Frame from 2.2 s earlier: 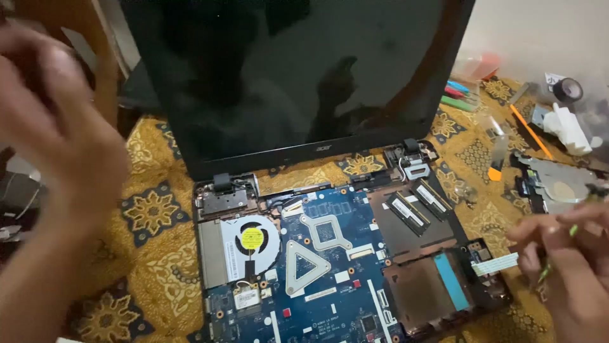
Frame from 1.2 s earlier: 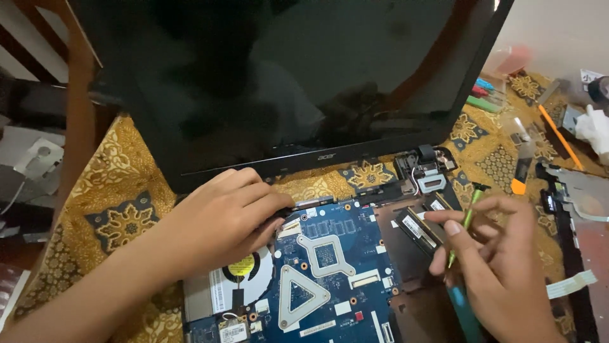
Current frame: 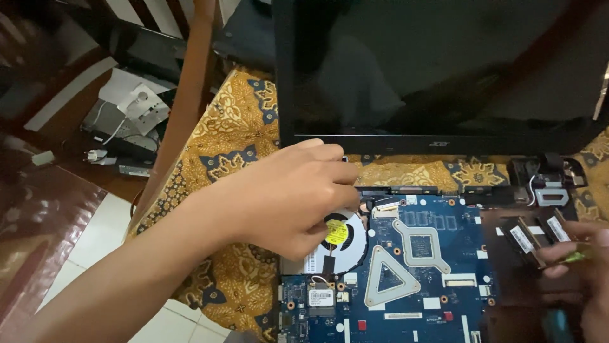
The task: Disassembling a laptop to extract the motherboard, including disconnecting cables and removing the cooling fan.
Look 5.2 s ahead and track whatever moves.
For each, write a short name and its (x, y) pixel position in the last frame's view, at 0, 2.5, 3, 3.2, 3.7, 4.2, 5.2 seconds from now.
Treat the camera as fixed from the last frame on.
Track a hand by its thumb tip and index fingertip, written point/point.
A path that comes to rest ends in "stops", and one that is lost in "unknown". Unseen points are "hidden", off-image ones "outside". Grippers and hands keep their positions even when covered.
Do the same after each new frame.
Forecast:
lime green screwdriver with black cap: (574, 257) outside outside outside outside outside (606, 261)
right hand: (599, 231)/(566, 229) outside outside outside outside (564, 251)/(564, 244) (559, 251)/(555, 254)

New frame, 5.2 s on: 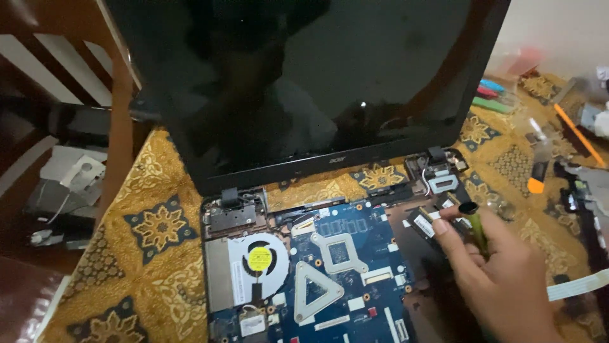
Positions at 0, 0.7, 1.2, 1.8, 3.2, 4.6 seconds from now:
lime green screwdriver with black cap: (476, 229) (479, 227) (465, 234) (487, 234) (315, 210) (428, 248)
right hand: (442, 229)/(444, 232) (442, 231)/(451, 246) (446, 229)/(434, 232) (467, 232)/(462, 198) (308, 217)/(321, 198) (413, 232)/(410, 238)

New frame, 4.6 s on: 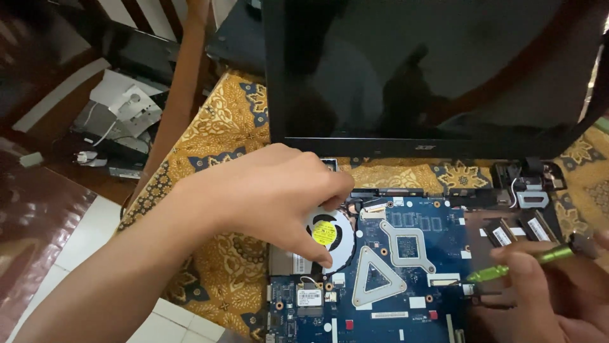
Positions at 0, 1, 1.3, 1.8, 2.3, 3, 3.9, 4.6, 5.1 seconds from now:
lime green screwdriver with black cap: (523, 264) (463, 274) (447, 277) (417, 272) (405, 279) (439, 281) (471, 294) (485, 303) (381, 304)
left hand: (328, 267)/(320, 212) (319, 254)/(303, 219) (313, 260)/(298, 215) (284, 277)/(297, 241) (284, 290)/(303, 256) (302, 283)/(301, 279) (299, 277)/(313, 277) (297, 286)/(305, 280) (300, 282)/(304, 278)
right hand: (508, 243)/(501, 248) (454, 261)/(486, 226) (444, 266)/(483, 232) (421, 253)/(459, 227) (418, 260)/(462, 240) (434, 257)/(461, 229) (464, 294)/(474, 246) (476, 318)/(480, 281) (388, 326)/(372, 288)

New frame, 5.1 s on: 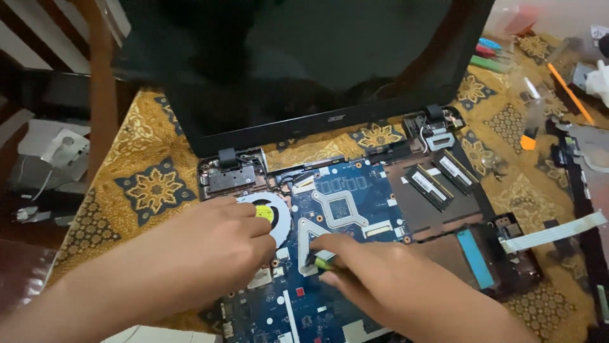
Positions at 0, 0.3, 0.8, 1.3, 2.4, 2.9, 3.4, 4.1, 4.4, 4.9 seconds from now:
lime green screwdriver with black cap: (324, 264) (318, 271) (290, 282) (316, 258) (314, 252) (317, 256) (427, 242) (515, 117) (501, 117) (501, 117)
left hand: (250, 266)/(253, 261) (245, 267)/(253, 260) (251, 263)/(245, 265) (256, 259)/(240, 262) (254, 255)/(240, 263) (260, 261)/(243, 260) (272, 216)/(280, 198) (428, 136)/(428, 120) (409, 137)/(407, 127) (395, 138)/(396, 129)
right hand: (331, 280)/(316, 253) (327, 282)/(310, 263) (293, 300)/(302, 295) (290, 270)/(272, 277) (294, 273)/(259, 267) (301, 272)/(267, 264) (437, 259)/(425, 230) (519, 124)/(515, 120) (509, 88)/(508, 89) (512, 49)/(498, 42)

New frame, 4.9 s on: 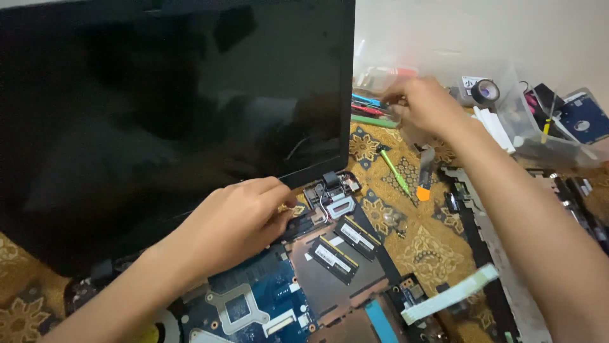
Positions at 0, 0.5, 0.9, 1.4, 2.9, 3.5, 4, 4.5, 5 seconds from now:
metal tweezers: hidden hidden hidden hidden hidden hidden (361, 87) (414, 77) (441, 90)
red precision screwdriver: (367, 109) (367, 109) (367, 109) (367, 109) (367, 109) (367, 109) (367, 109) (367, 109) (390, 121)
purple precision screwdriver: hidden hidden hidden hidden hidden hidden hidden (363, 113) (374, 122)
left hand: (289, 218)/(292, 206) (287, 218)/(292, 206) (288, 218)/(289, 206) (286, 222)/(289, 202) (287, 220)/(288, 205) (288, 222)/(289, 204) (288, 223)/(288, 207) (321, 218)/(318, 205) (337, 225)/(333, 211)
right hand: (395, 109)/(384, 102) (401, 107)/(394, 94) (400, 101)/(399, 108) (393, 104)/(387, 104) (345, 98)/(356, 99) (344, 99)/(362, 101) (348, 99)/(352, 87) (397, 84)/(412, 75) (424, 97)/(431, 110)

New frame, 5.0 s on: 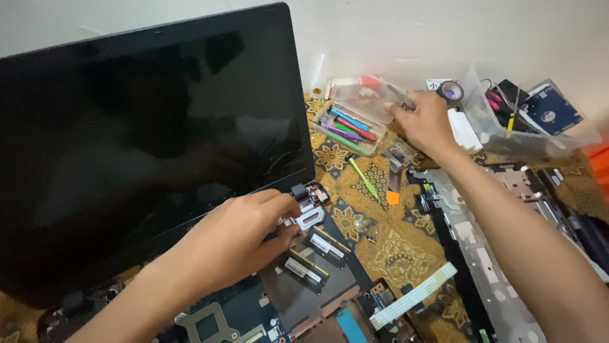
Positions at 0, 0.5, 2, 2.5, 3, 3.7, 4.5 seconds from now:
clear plastic tool box with hinged lid: (349, 127) (362, 138) outside outside outside outside outside
metal tweezers: (401, 96) (438, 103) (257, 307) outside (209, 332) outside (255, 322)
red precision screwdriver: (357, 130) (365, 142) outside outside (201, 315) (181, 326) (181, 326)
purple precision screwdriver: (340, 131) (347, 142) outside outside outside outside outside
left hand: (296, 237)/(294, 224) (298, 242)/(297, 229) outside outside outside/(137, 333) outside outside
right hand: (386, 104)/(394, 116) (413, 115)/(427, 131) (225, 334)/(257, 317) outside (237, 334)/(232, 307) outside (259, 332)/(250, 302)

